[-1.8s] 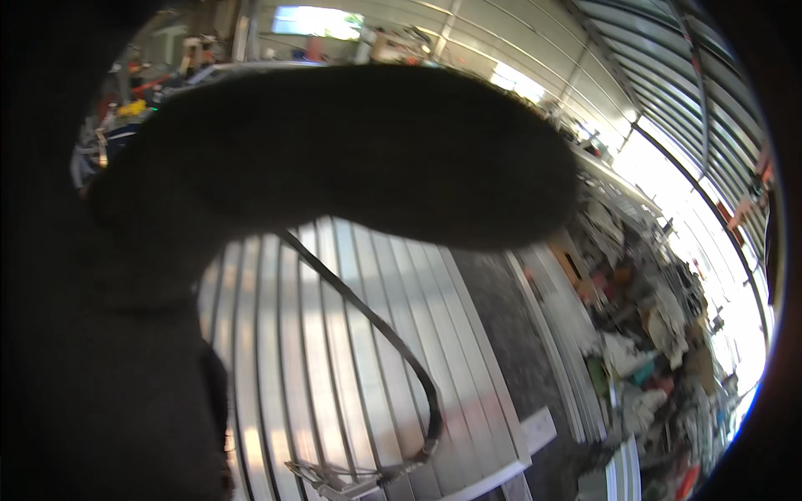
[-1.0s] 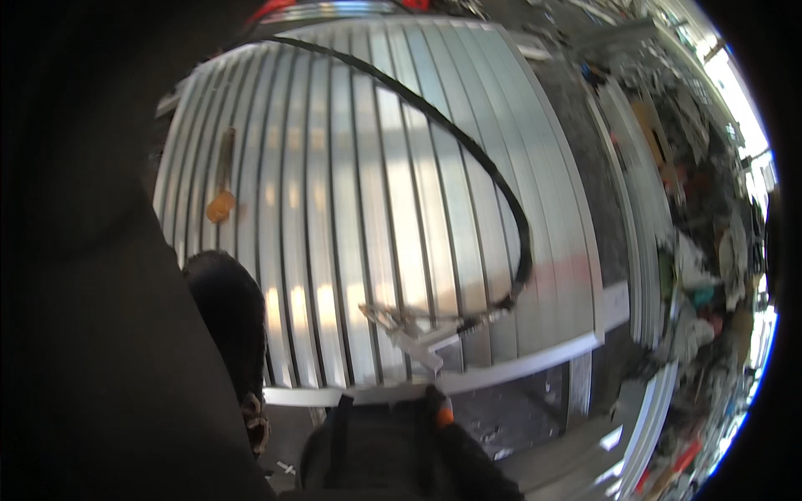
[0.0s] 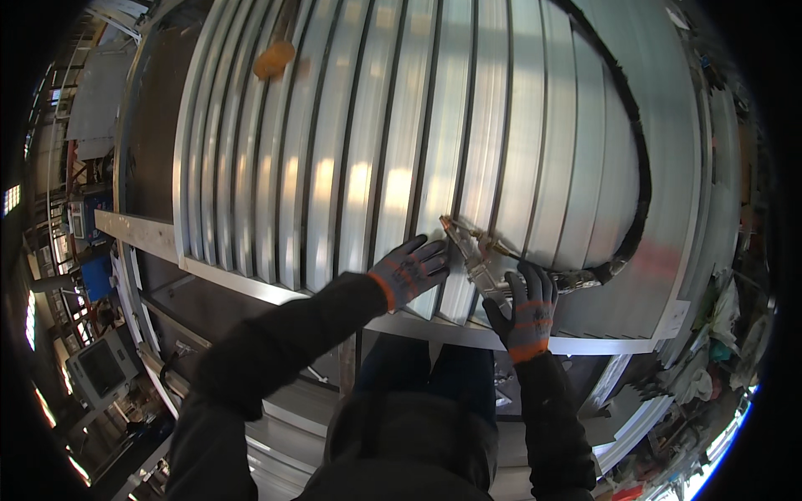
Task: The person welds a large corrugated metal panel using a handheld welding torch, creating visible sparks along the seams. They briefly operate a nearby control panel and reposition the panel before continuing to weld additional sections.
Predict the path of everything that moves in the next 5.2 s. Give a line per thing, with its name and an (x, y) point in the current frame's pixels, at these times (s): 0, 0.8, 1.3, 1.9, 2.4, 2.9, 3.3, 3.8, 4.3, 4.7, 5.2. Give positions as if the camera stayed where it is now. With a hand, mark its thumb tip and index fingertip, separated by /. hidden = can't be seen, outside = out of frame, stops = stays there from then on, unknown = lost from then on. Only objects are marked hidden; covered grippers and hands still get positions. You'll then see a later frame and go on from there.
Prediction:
handheld welding torch with black cable: (484, 274) (484, 274) (484, 274) (484, 274) (484, 274) (494, 277) (498, 276) (517, 266) (511, 273) stops
left hand: (433, 258)/(450, 249) (434, 281)/(438, 279) (436, 290)/(447, 285) (430, 284)/(441, 282) (435, 242)/(441, 231) (451, 175)/(453, 153) (438, 177)/(449, 165) (433, 257)/(440, 249) (429, 260)/(435, 256) (426, 266)/(430, 261) (424, 267)/(426, 263)
right hand: (489, 301)/(510, 273) (458, 350)/(452, 354) (456, 342)/(443, 345) (452, 342)/(440, 349) (521, 302)/(520, 284) (538, 299)/(525, 265) (538, 300)/(541, 272) (554, 284)/(559, 257) (551, 294)/(553, 261) stops

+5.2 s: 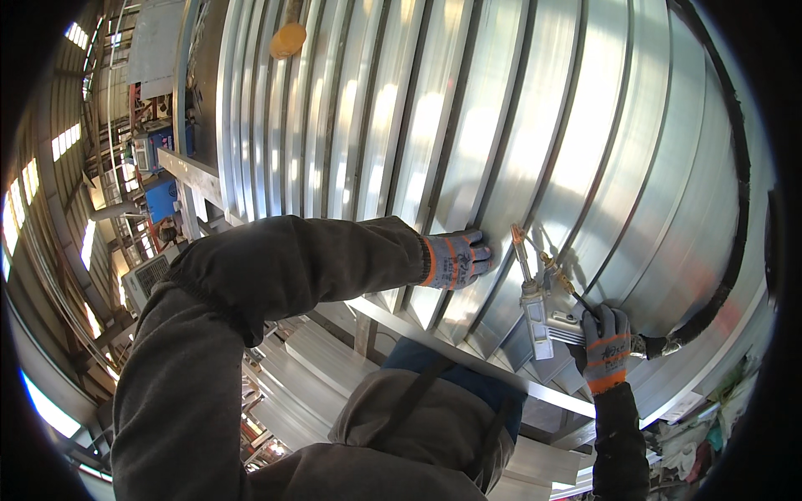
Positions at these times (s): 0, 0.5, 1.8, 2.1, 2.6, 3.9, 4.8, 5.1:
left hand: (458, 270)/(463, 265) (460, 268)/(468, 264) (387, 267)/(408, 266) (400, 271)/(411, 270) (431, 269)/(437, 263) (635, 406)/(660, 401) (579, 419)/(604, 408) (445, 344)/(445, 328)
right hand: (575, 348)/(587, 314) (575, 344)/(587, 314) (518, 359)/(531, 345) (544, 351)/(555, 333) (543, 350)/(557, 334) (591, 341)/(584, 322) (568, 361)/(563, 354) (584, 399)/(577, 391)

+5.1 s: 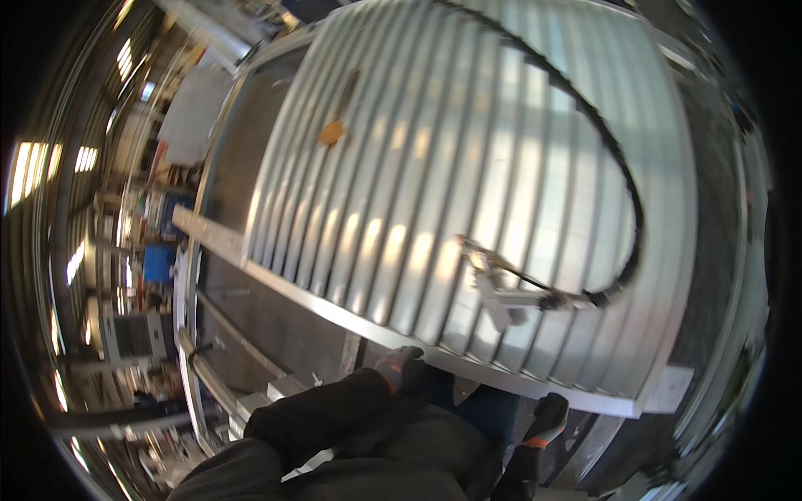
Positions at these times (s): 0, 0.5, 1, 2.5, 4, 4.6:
handheld welding torch with black cable: (495, 296) (505, 293) (516, 299) (468, 319) (466, 321) (458, 264)
left hand: (421, 364)/(420, 354) (325, 287)/(326, 306) (324, 298)/(325, 308) (437, 275)/(445, 274) (432, 302)/(438, 299) (449, 293)/(458, 288)
right hand: (558, 397)/(549, 395) (549, 310)/(549, 279) (566, 324)/(555, 294) (485, 368)/(503, 346) (481, 375)/(498, 347) (497, 340)/(503, 316)

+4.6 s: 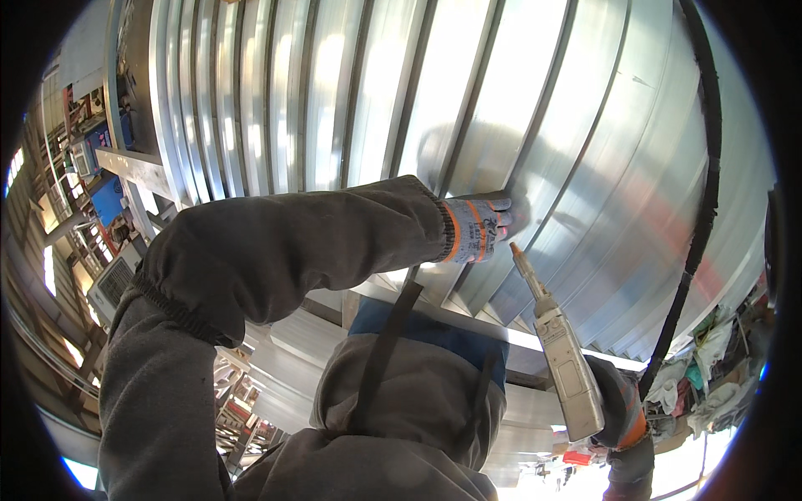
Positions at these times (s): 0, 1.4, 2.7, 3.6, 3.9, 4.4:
handheld welding torch with black cable: (560, 351) (531, 356) (545, 331) (539, 332) (530, 332) (521, 326)
left hand: (478, 210)/(491, 206) (494, 205)/(504, 214) (482, 212)/(499, 208) (476, 230)/(488, 220) (477, 238)/(487, 228) (496, 241)/(509, 229)
right hand: (565, 406)/(577, 359) (550, 382)/(540, 362) (570, 375)/(561, 354) (568, 369)/(552, 349) (561, 369)/(542, 357) (551, 358)/(535, 349)

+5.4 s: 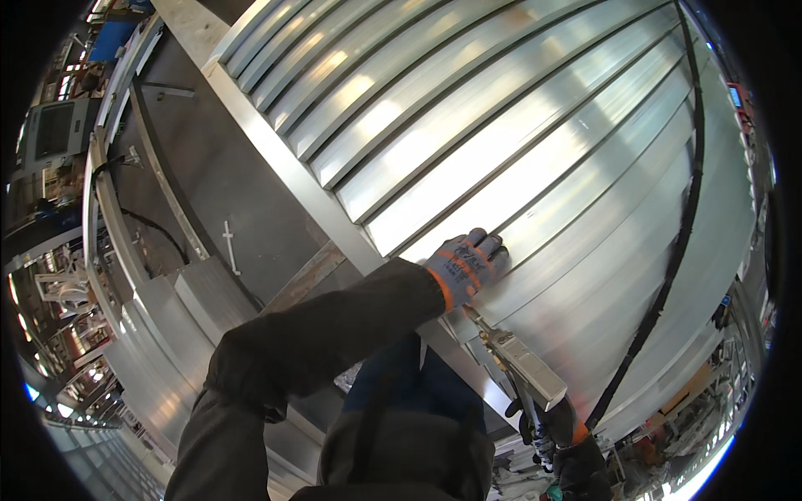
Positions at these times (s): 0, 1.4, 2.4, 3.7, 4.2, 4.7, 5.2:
left hand: (480, 275)/(498, 250) (555, 235)/(544, 180) (554, 236)/(546, 184) (555, 235)/(543, 181) (561, 240)/(546, 186) (564, 240)/(548, 183) (567, 239)/(548, 182)
right hand: (541, 395)/(519, 386) (547, 383)/(518, 379) (555, 377)/(517, 385) (540, 383)/(515, 384) (530, 405)/(517, 378) (528, 394)/(512, 388) (528, 402)/(513, 387)

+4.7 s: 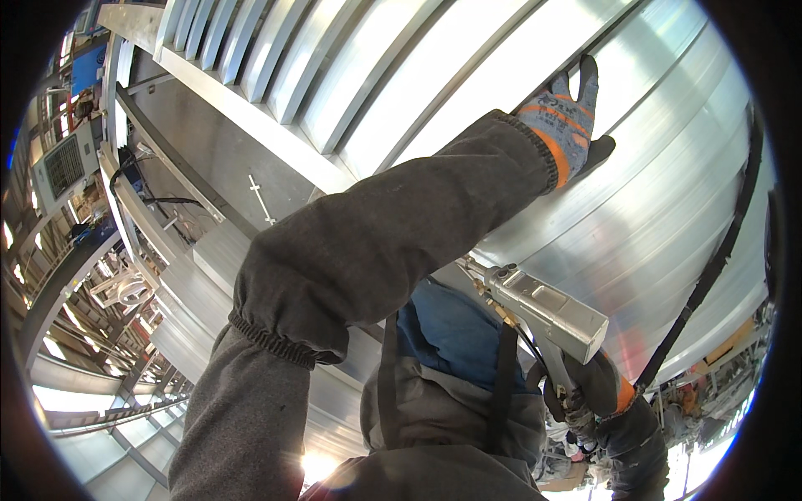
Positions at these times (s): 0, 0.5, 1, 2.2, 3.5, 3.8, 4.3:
handheld welding torch with black cable: (539, 306) (541, 307) (539, 309) (552, 326) (541, 208) (545, 206) outside
left hand: (609, 146)/(576, 69) (613, 145)/(575, 67) (602, 143)/(572, 75) (608, 135)/(575, 63) (317, 199)/(312, 192) (259, 114)/(246, 101) (227, 20)/(210, 8)
right hand: (556, 363)/(541, 348) (554, 375)/(541, 348) (560, 374)/(547, 349) (559, 379)/(547, 371) (525, 249)/(545, 251) (527, 252)/(550, 245) (250, 51)/(278, 54)

